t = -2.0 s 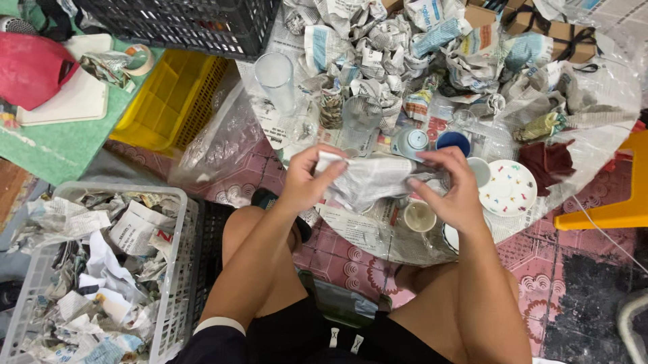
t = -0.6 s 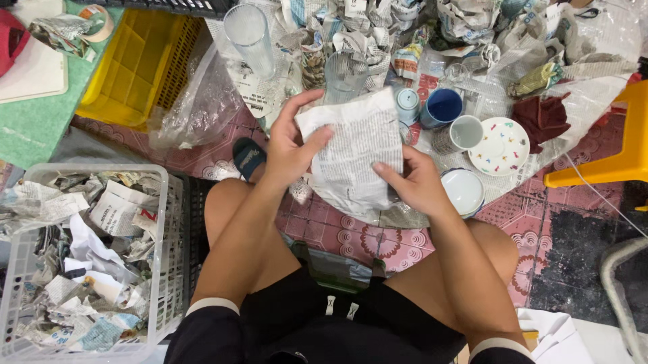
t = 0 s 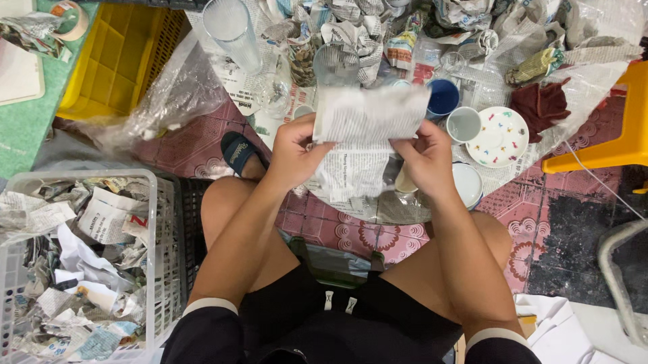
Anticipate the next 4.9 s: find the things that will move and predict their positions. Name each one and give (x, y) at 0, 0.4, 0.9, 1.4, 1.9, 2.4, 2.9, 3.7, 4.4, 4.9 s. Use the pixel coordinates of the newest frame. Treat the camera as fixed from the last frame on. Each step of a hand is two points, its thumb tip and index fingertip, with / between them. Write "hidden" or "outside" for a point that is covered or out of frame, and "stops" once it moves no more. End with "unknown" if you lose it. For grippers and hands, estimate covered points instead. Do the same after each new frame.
white newspaper piece with blue logo: (362, 136) (360, 151) (368, 139) (342, 145) (279, 233) (267, 276) (307, 253) (352, 209) (353, 208) (350, 215)
left hand: (334, 142)/(340, 132) (332, 147)/(340, 146) (348, 152)/(350, 133) (325, 145)/(324, 120) (256, 244)/(251, 232) (227, 316)/(221, 308) (292, 257)/(293, 246) (342, 206)/(343, 199) (334, 197)/(342, 193) (343, 205)/(345, 197)
right hand: (394, 138)/(393, 119) (398, 135)/(397, 111) (401, 129)/(403, 117) (381, 135)/(380, 137) (290, 179)/(292, 177) (284, 215)/(287, 210) (327, 228)/(325, 213) (364, 205)/(364, 195) (370, 204)/(366, 208) (355, 215)/(355, 202)

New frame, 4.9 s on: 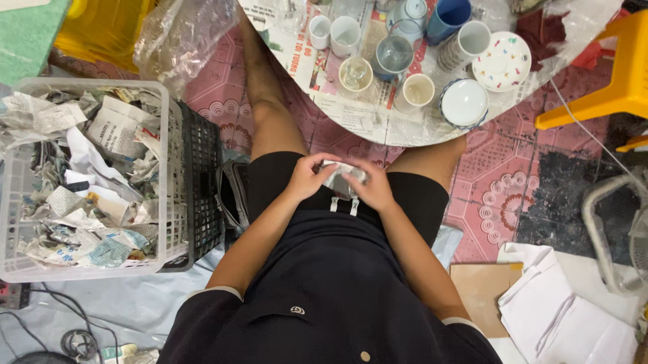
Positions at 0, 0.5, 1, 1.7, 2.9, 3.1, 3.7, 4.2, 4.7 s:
white newspaper piece with blue logo: (341, 176) (341, 170) (344, 175) (341, 177) (347, 155) (347, 157) (341, 162) (341, 170) (345, 182)
right hand: (346, 176)/(348, 164) (347, 178)/(345, 173) (344, 183)/(345, 166) (349, 169)/(348, 161) (357, 164)/(357, 154) (357, 163)/(357, 153) (352, 166)/(352, 158) (352, 171)/(355, 171) (353, 169)/(350, 166)

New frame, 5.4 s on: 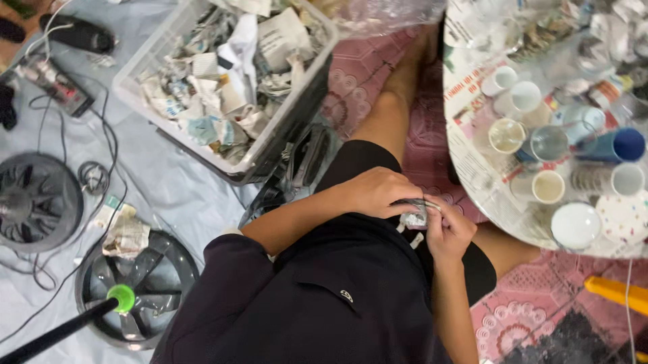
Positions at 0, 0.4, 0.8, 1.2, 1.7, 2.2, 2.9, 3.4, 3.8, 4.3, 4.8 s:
white newspaper piece with blue logo: (414, 214) (323, 97) (272, 106) hidden hidden hidden hidden hidden hidden hidden hidden
green newspaper piece with red lettering: (542, 38) (542, 38) (542, 38) (542, 38) (542, 38) (542, 38) (531, 39) (577, 13) (586, 32) (473, 244) (521, 207)
left hand: (416, 213)/(417, 202) (306, 109)/(307, 93) (269, 112)/(270, 110) (269, 124)/(266, 115) (305, 110)/(303, 88) (456, 129)/(468, 119) (521, 61)/(542, 26) (568, 38)/outside (544, 84)/(551, 63) (454, 236)/(495, 225) (547, 197)/(591, 151)
right hand: (429, 202)/(431, 193) (360, 229)/(370, 195) (358, 224)/(373, 195) (363, 221)/(385, 189) (369, 225)/(388, 191) (430, 196)/(459, 173) (448, 186)/(469, 171) (455, 188)/(481, 173) (462, 202)/(470, 180) (481, 266)/(470, 234) (511, 225)/(489, 221)

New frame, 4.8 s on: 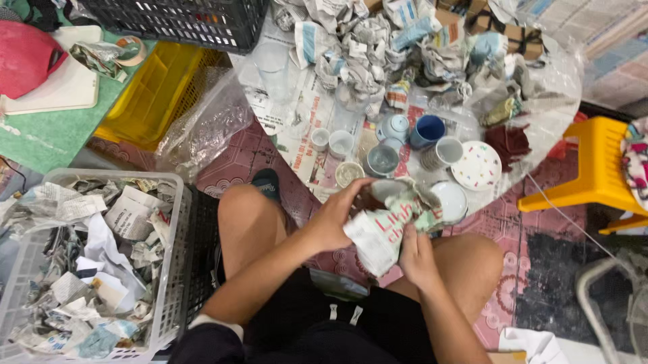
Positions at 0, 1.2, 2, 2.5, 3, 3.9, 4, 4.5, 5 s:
green newspaper piece with red lettering: (393, 220) (431, 177) (411, 180) (342, 217) (365, 184) (361, 174) (360, 187) (363, 177) (372, 157)
left hand: (381, 227)/(379, 180) (342, 157)/(335, 122) (318, 138)/(318, 115) (346, 174)/(358, 157) (346, 143)/(347, 129) (341, 162)/(345, 151) (343, 171)/(344, 159) (341, 174)/(335, 167) (341, 148)/(345, 145)
right hand: (407, 226)/(395, 231) (438, 175)/(436, 164) (412, 174)/(412, 165) (368, 188)/(349, 188) (398, 188)/(396, 175) (398, 171)/(401, 163) (401, 173)/(401, 168) (410, 166)/(410, 153) (410, 162)/(430, 146)

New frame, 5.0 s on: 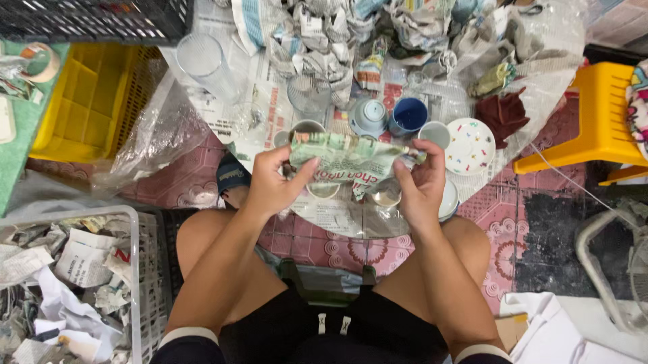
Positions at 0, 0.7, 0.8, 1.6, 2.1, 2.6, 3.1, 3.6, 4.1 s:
green newspaper piece with red lettering: (349, 165) (332, 193) (335, 188) (356, 200) (350, 210) (361, 210) (358, 176) (362, 189) (351, 196)
left hand: (312, 162)/(316, 155) (308, 163)/(299, 134) (309, 157)/(294, 130) (353, 199)/(348, 185) (352, 194)/(348, 189) (350, 208)/(353, 194) (339, 179)/(341, 164) (327, 185)/(340, 174) (337, 189)/(341, 161)
right hand: (394, 162)/(416, 140) (368, 196)/(369, 188) (368, 191)/(368, 183) (375, 181)/(376, 173) (368, 191)/(369, 178) (379, 184)/(379, 170) (379, 181)/(375, 176) (399, 183)/(379, 181) (356, 203)/(356, 186)

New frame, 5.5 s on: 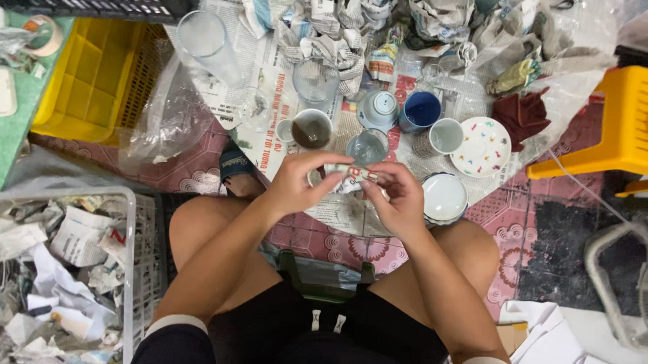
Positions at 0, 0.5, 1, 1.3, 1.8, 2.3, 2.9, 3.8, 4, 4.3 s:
green newspaper piece with red lettering: (350, 177) (306, 243) (172, 262) (121, 240) (148, 222) hidden hidden hidden hidden hidden
small newspaper-wrapped item: (464, 53) (464, 53) (464, 53) (464, 53) (464, 53) (464, 53) (464, 53) (464, 53) (481, 67) (500, 64)
left hand: (341, 175)/(350, 157) (284, 241)/(288, 230) (168, 274)/(153, 267) (128, 239)/(119, 234) (148, 217)/(149, 215) (143, 210)/(148, 215) (303, 199)/(285, 145) (422, 194)/(447, 173) (422, 192)/(447, 169) (414, 192)/(438, 168)
right hand: (367, 185)/(372, 168) (327, 226)/(317, 218) (215, 297)/(184, 264) (213, 299)/(189, 271) (212, 308)/(190, 280) (222, 324)/(200, 296) (352, 262)/(350, 232) (475, 82)/(496, 58) (469, 80)/(490, 53) (486, 78)/(506, 53)

